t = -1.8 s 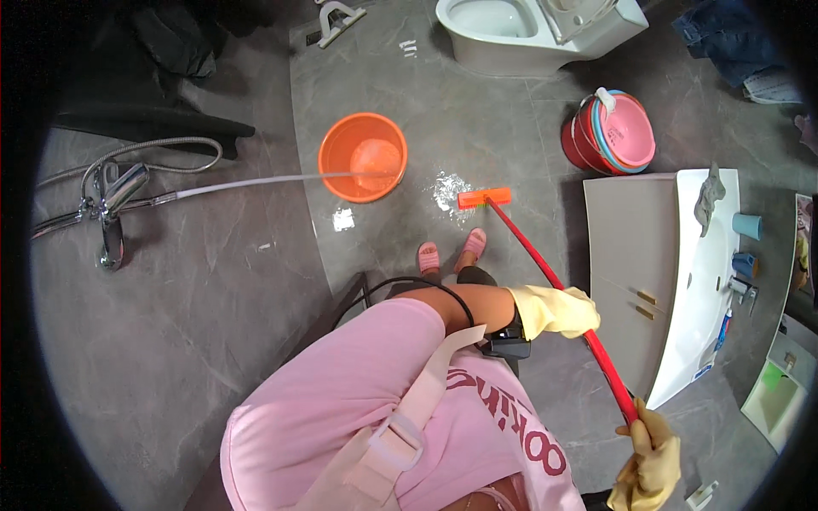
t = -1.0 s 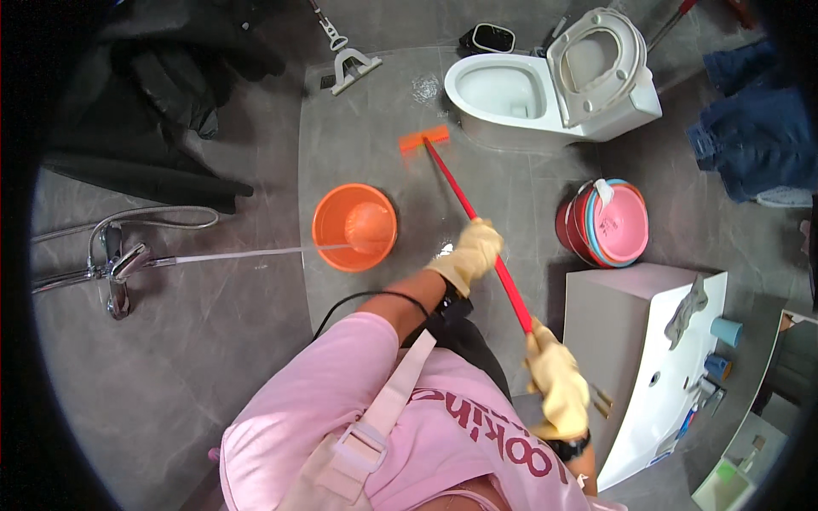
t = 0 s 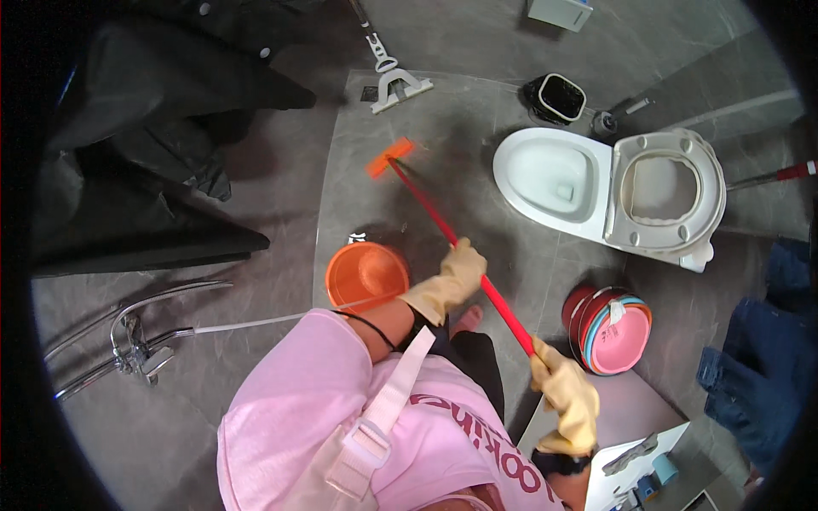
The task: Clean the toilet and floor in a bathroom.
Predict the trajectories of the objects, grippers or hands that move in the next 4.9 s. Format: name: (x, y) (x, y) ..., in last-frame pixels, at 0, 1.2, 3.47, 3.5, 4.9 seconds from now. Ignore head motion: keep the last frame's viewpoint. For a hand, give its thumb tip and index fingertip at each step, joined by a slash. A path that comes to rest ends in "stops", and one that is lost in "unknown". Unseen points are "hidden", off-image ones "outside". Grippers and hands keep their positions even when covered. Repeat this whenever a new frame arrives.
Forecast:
orange scrub broom with red handle: (441, 222) (459, 149) (567, 108) (567, 102) (430, 143)
left hand: (474, 272)/(471, 273) (499, 200)/(503, 194) (580, 177)/(582, 180) (584, 173)/(585, 175) (465, 185)/(471, 179)
right hand: (537, 361)/(537, 343) (607, 209)/(601, 195) (666, 188)/(662, 197) (663, 184)/(658, 193) (563, 190)/(556, 178)

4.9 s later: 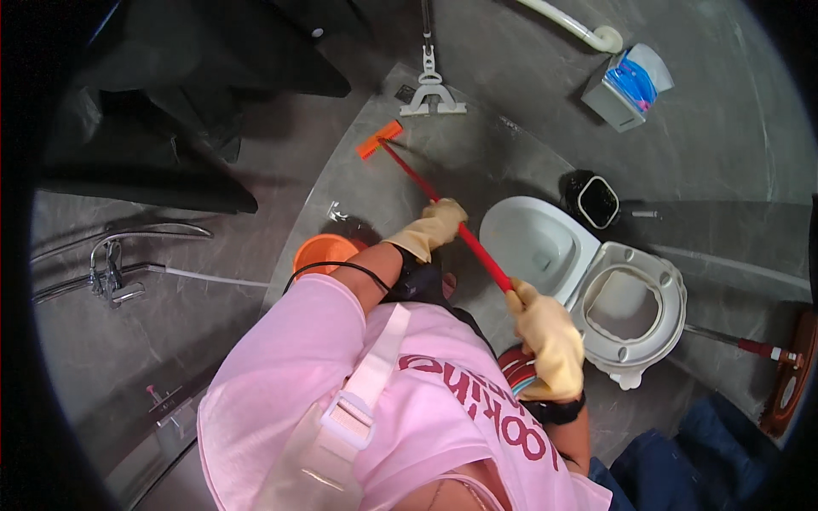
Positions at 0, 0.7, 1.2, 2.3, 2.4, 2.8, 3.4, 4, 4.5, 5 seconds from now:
orange scrub broom with red handle: (428, 190) (440, 148) (442, 130) (415, 156) (422, 172) (439, 224) (396, 257) (355, 289) (319, 309) (355, 314)
left hand: (447, 232)/(455, 227) (484, 205)/(490, 203) (475, 189)/(479, 189) (446, 205)/(449, 205) (453, 223)/(459, 220) (490, 264)/(487, 264) (447, 279)/(450, 273) (268, 334)/(267, 327) (159, 308)/(152, 299) (170, 270)/(155, 257)
right hand: (519, 296)/(520, 279) (570, 250)/(567, 238) (543, 234)/(542, 233) (509, 246)/(510, 234) (525, 278)/(526, 268) (555, 341)/(557, 332) (498, 370)/(499, 353) (455, 389)/(465, 376) (399, 402)/(410, 395) (409, 398)/(415, 392)

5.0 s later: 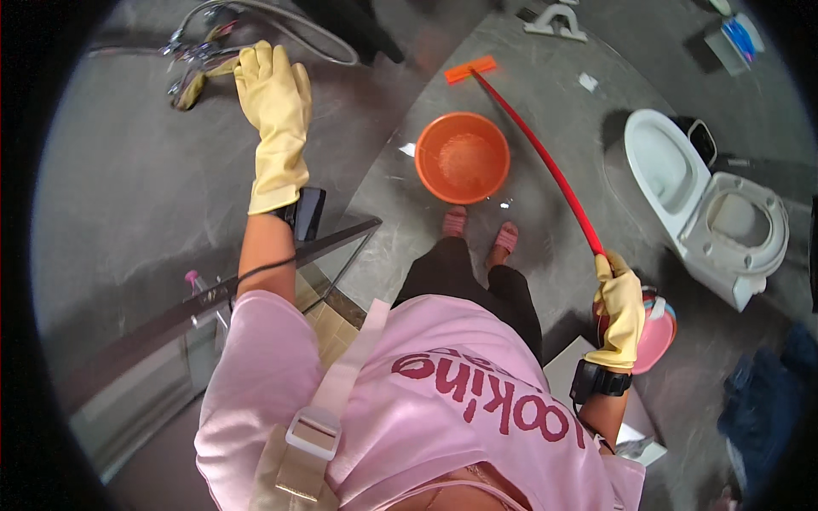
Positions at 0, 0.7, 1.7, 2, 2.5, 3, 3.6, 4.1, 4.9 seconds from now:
orange scrub broom with red handle: (543, 153) (510, 173) (530, 282) (537, 288) (534, 282) (537, 281) (556, 264) (549, 279) (565, 322)
orange plastic bucket: (461, 157) (459, 154) (463, 180) (467, 189) (463, 181) (478, 181) (441, 136) (429, 140) (446, 128)
chrome faucet lever: (230, 64) (263, 75) stops
left hand: (298, 64)/(285, 42) (429, 184)/(433, 183) (476, 181)/(471, 178) (476, 188)/(465, 174) (471, 165)/(463, 164) (518, 206)/(506, 200) (411, 154)/(413, 161) (429, 187)/(425, 188) (474, 191)/(468, 192)
right hand: (602, 259)/(600, 258) (513, 342)/(509, 341) (437, 437)/(433, 433) (440, 431)/(435, 428) (436, 420)/(432, 417) (439, 419)/(432, 418) (449, 411)/(445, 409) (457, 416)/(456, 412) (453, 383)/(455, 377)

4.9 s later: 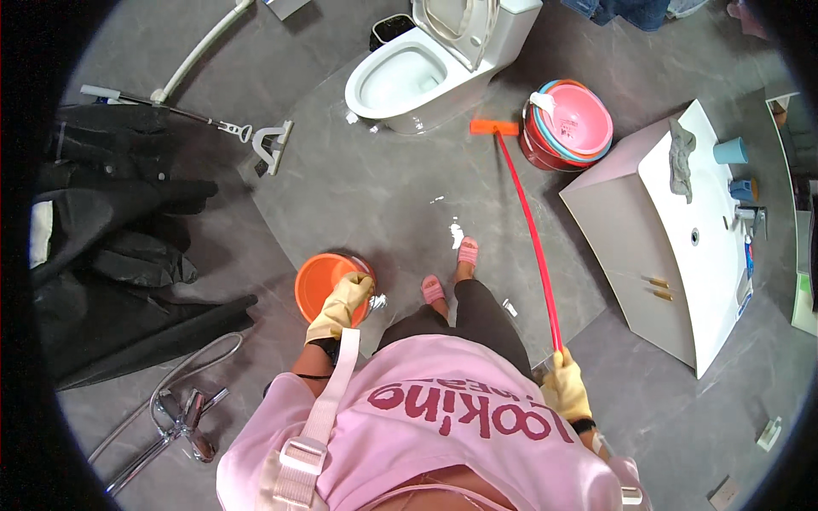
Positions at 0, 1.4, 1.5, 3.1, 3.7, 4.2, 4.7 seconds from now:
orange scrub broom with red handle: (528, 215) (335, 188) (332, 186) (301, 225) (304, 227) hidden hidden
gray cleaning cloth: (681, 160) (681, 160) (681, 160) (366, 112) (359, 123) (434, 131) (372, 120)
left hand: (370, 278)/(372, 283) (353, 191)/(356, 188) (335, 182)/(341, 180) (292, 230)/(290, 225) (288, 238)/(283, 233) unknown
right hand: (558, 351)/(555, 346) (618, 219)/(626, 196) (640, 207)/(649, 186) (378, 119)/(370, 108) (379, 122)/(369, 121) (448, 121)/(436, 121) (408, 123)/(393, 123)

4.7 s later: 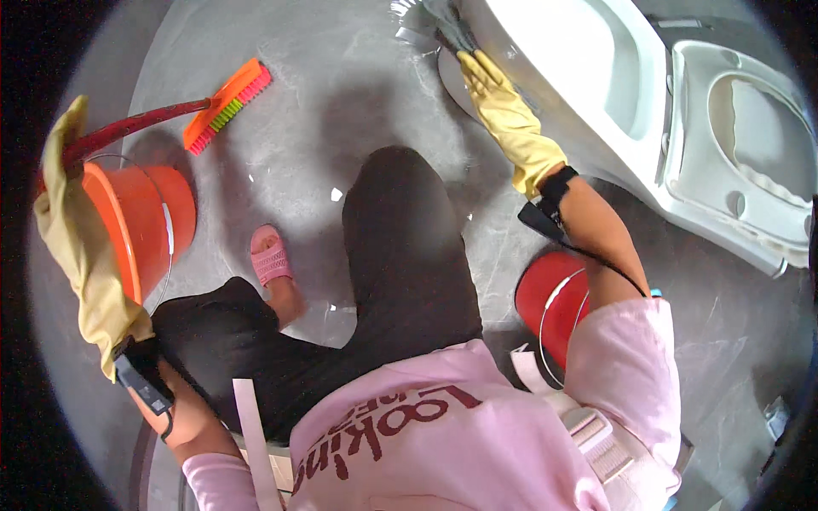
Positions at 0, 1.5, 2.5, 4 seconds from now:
orange scrub broom with red handle: hidden (118, 105) (84, 114) (79, 120)
gray cleaning cloth: (451, 28) (621, 190) (753, 201) (596, 23)
white toilet lid: (754, 141) (754, 141) (757, 119) (616, 49)
toilet seat with lavender cover: (748, 141) (748, 141) (752, 98) (507, 52)
right hand: (487, 99)/(467, 69) (594, 167)/(604, 167) (745, 170)/(746, 181) outside

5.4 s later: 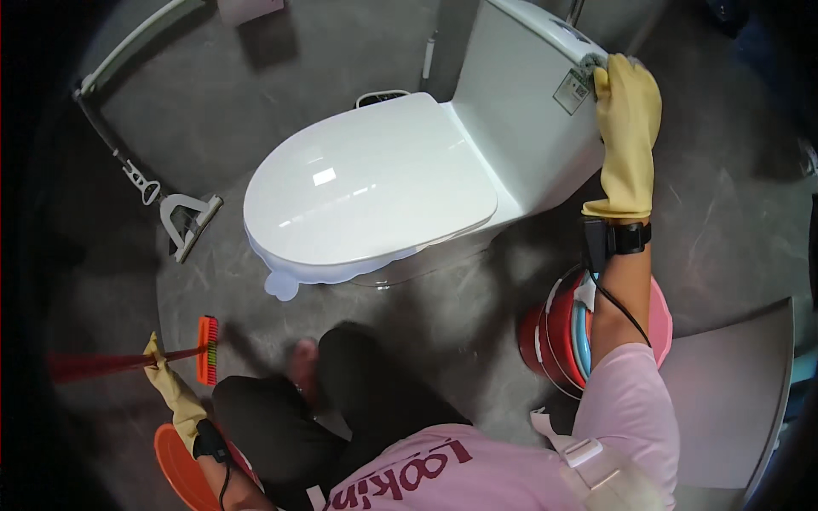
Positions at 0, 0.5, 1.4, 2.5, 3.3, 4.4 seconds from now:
orange scrub broom with red handle: (151, 359) (135, 313) (142, 354) (146, 375) (155, 417) (151, 425)
gray cleaning cloth: (593, 66) (507, 139) (534, 39) (524, 72) (303, 223) hidden
white toilet lid: (371, 183) (371, 183) (371, 183) (371, 183) (371, 183) (527, 96)
left hand: (158, 351)/(153, 339) (148, 301)/(149, 299) (145, 338)/(146, 342) (161, 355)/(167, 361) (155, 406)/(160, 406) (156, 402)/(159, 402)
right hand: (595, 73)/(606, 76) (499, 153)/(493, 137) (541, 25)/(549, 26) (503, 90)/(496, 88) (297, 205)/(283, 200) (544, 3)/(540, 8)

